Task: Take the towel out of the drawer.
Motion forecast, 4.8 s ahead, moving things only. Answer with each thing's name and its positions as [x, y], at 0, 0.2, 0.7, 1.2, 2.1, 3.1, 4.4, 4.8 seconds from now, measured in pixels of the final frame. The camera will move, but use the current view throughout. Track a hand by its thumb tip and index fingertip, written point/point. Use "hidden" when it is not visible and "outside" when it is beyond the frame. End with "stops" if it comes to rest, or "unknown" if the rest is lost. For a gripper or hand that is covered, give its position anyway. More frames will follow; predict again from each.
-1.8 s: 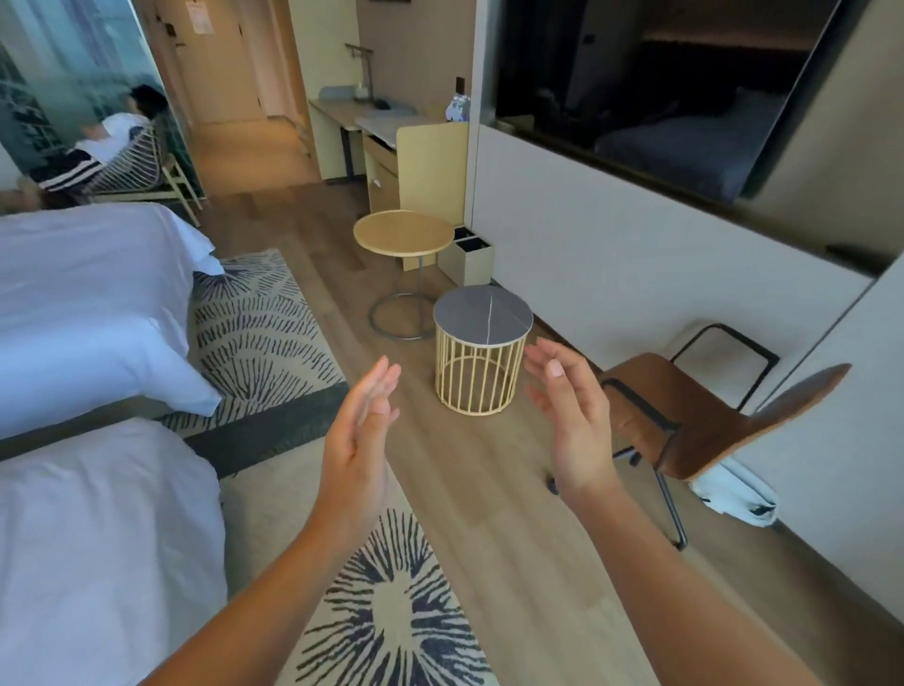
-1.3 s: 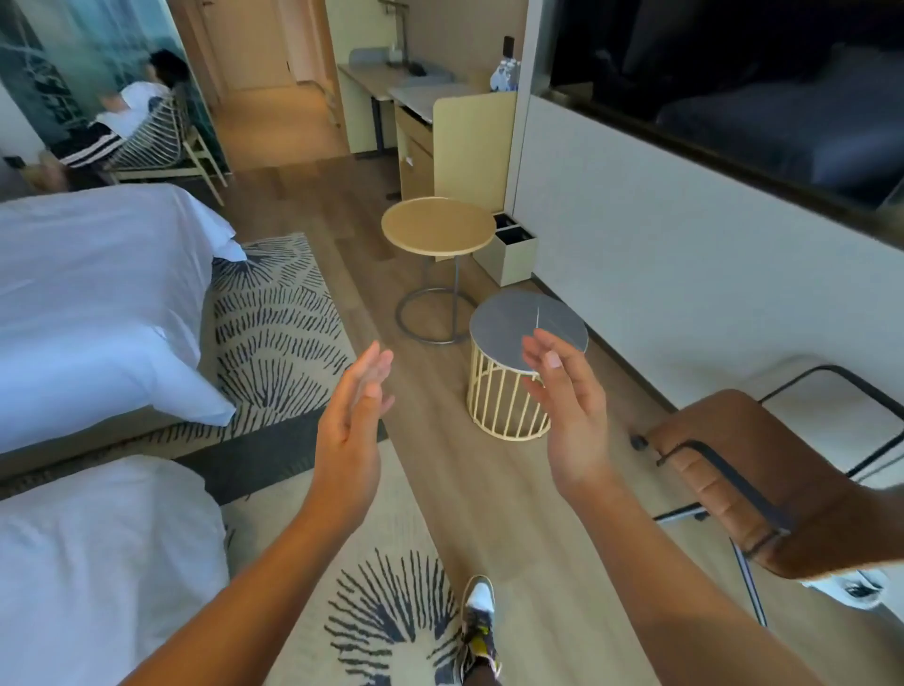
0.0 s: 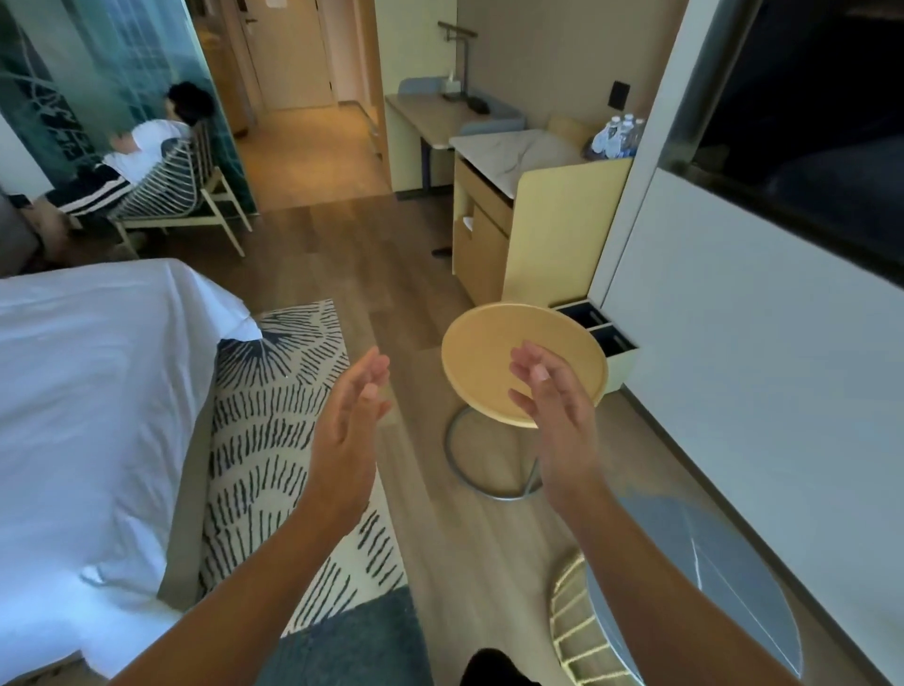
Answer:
left hand: [372, 383]/[379, 348] [363, 306]/[369, 289] [354, 177]/[356, 172] [325, 131]/[330, 130] [397, 98]/[402, 99] [439, 130]/[446, 135] [465, 217]/[467, 217] [456, 206]/[460, 204]
right hand: [534, 368]/[519, 347] [478, 293]/[469, 284] [423, 171]/[419, 171] [380, 137]/[380, 142] [432, 114]/[431, 117] [448, 134]/[451, 143] [471, 224]/[474, 228] [462, 218]/[467, 218]

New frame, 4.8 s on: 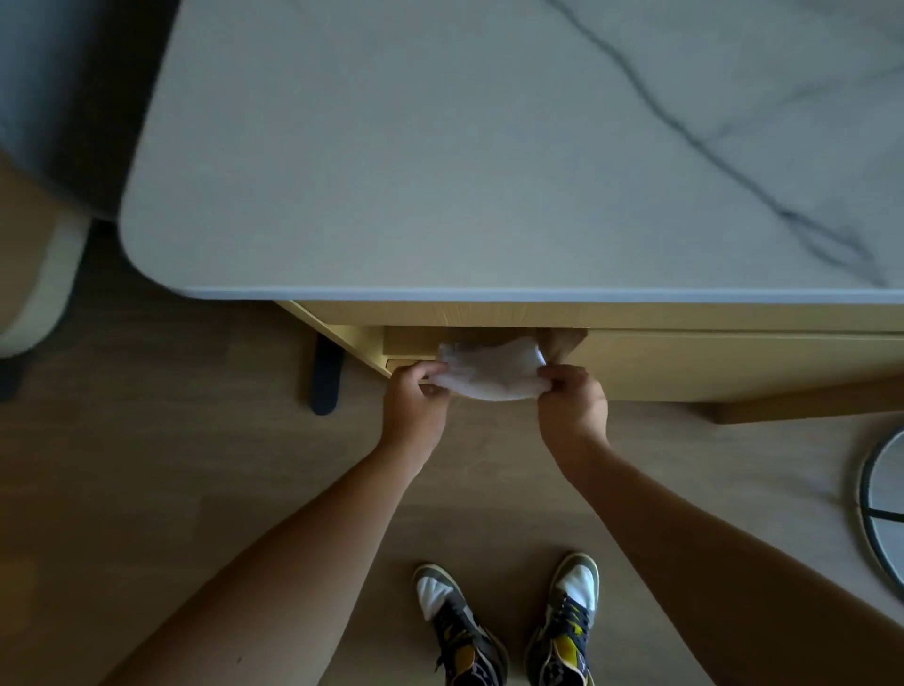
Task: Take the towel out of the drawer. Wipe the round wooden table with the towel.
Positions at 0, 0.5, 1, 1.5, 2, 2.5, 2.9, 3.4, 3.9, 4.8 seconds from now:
small white towel: [490, 371] [532, 472] hidden hidden hidden hidden hidden hidden hidden hidden
left hand: [443, 384]/[451, 367] [395, 456]/[416, 442] unknown
right hand: [557, 400]/[539, 372] [671, 463]/[639, 427] unknown

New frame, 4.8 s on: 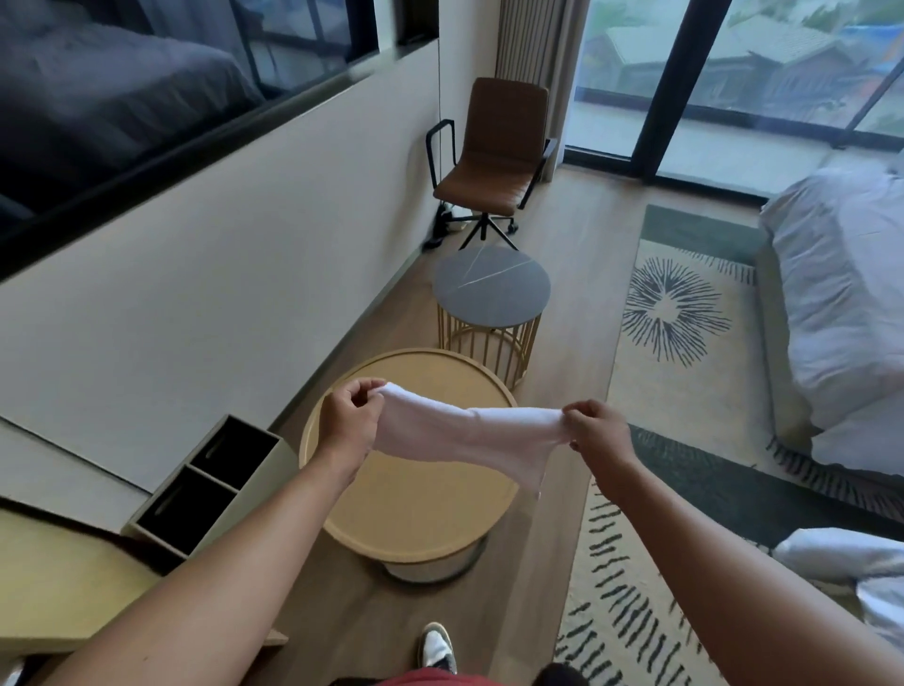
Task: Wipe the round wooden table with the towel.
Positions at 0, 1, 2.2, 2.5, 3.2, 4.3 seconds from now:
small white towel: [470, 436] [437, 369] [375, 391] [390, 403] [449, 446] [472, 466]
left hand: [376, 392]/[388, 385] [344, 409]/[352, 406] [276, 432]/[267, 412] [318, 438]/[308, 426] [414, 491]/[389, 475] [473, 479]/[446, 463]
right hand: [567, 420]/[560, 413] [489, 322]/[476, 318] [440, 329]/[422, 321] [432, 352]/[420, 340] [490, 410]/[463, 399] [474, 463]/[457, 442]

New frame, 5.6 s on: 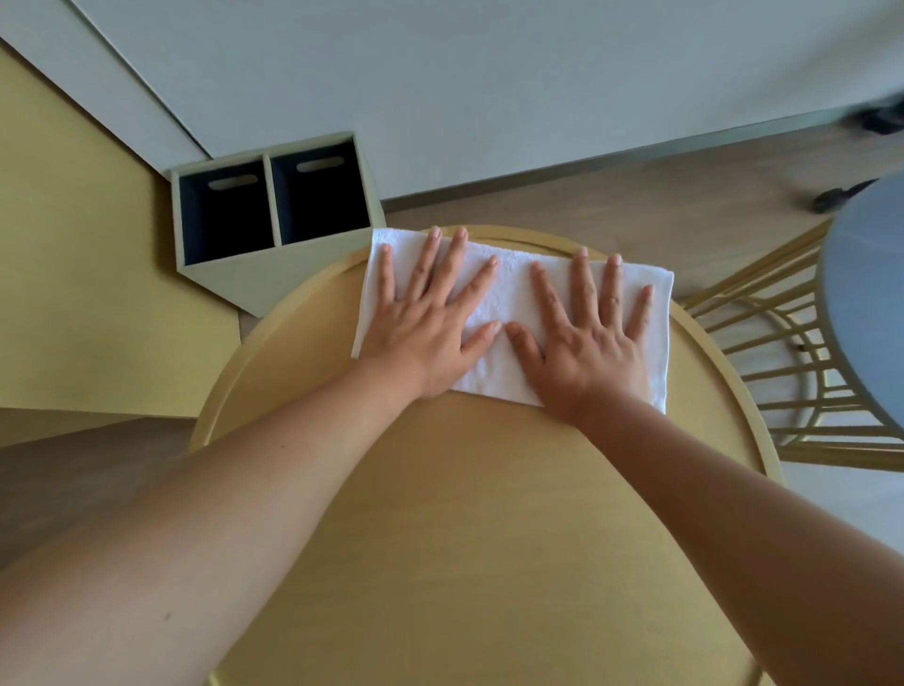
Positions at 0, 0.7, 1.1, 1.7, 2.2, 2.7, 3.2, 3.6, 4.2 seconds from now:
small white towel: [508, 320] [400, 282] [319, 320] [238, 467] [257, 626] outside outside outside [722, 624]
left hand: [494, 320]/[489, 253] [366, 258]/[354, 246] [276, 316]/[264, 338] [190, 509]/[206, 494] outside/[176, 643] outside/[244, 647] outside outside [718, 626]/[730, 532]
right hand: [517, 320]/[545, 264] [411, 249]/[434, 233] [312, 298]/[330, 260] [197, 473]/[191, 397] [231, 653]/[219, 553] outside/[303, 644] outside outside [739, 657]/[784, 586]

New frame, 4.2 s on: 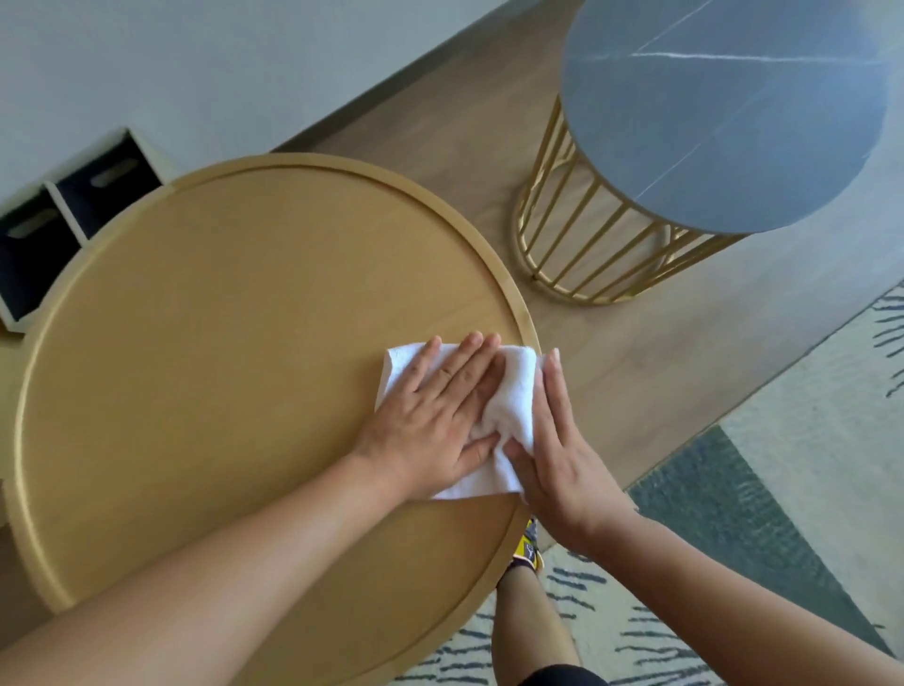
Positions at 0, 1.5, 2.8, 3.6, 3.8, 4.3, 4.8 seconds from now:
small white towel: [494, 420] [189, 226] [102, 541] [320, 625] [379, 602] [479, 478] [458, 334]
left hand: [496, 423]/[487, 348] [135, 211]/[126, 224] [103, 607]/[26, 578] [320, 665]/[260, 546] [390, 638]/[336, 518] [475, 511]/[464, 405] [458, 349]/[468, 302]
right hand: [506, 438]/[536, 372] [191, 191]/[217, 177] [83, 576]/[28, 488] [328, 672]/[334, 535] [395, 641]/[397, 508] [512, 504]/[548, 392] [514, 316]/[539, 241]

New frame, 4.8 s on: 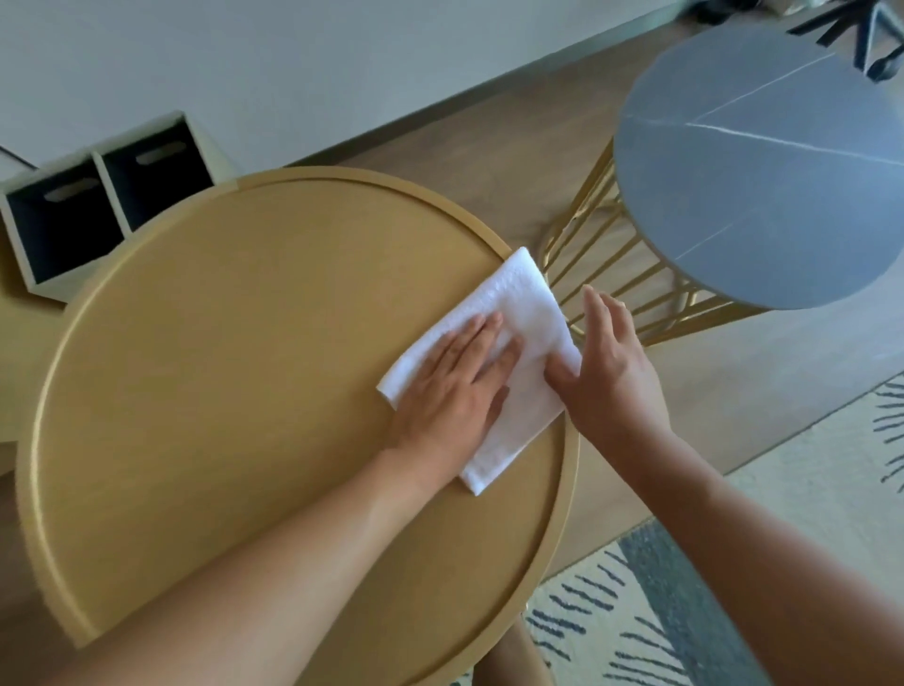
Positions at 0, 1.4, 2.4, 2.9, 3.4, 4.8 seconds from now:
small white towel: [497, 368] [203, 278] [96, 522] [159, 623] [377, 634] [400, 290]
left hand: [496, 383]/[510, 337] [152, 280]/[156, 261] [1, 531]/[58, 508] [104, 681]/outside [347, 679]/[404, 664] [402, 323]/[392, 244]
right hand: [556, 358]/[590, 289] [243, 266]/[190, 223] [114, 491]/[15, 496] [181, 563]/[97, 582] [327, 536]/[263, 530] [399, 245]/[407, 202]

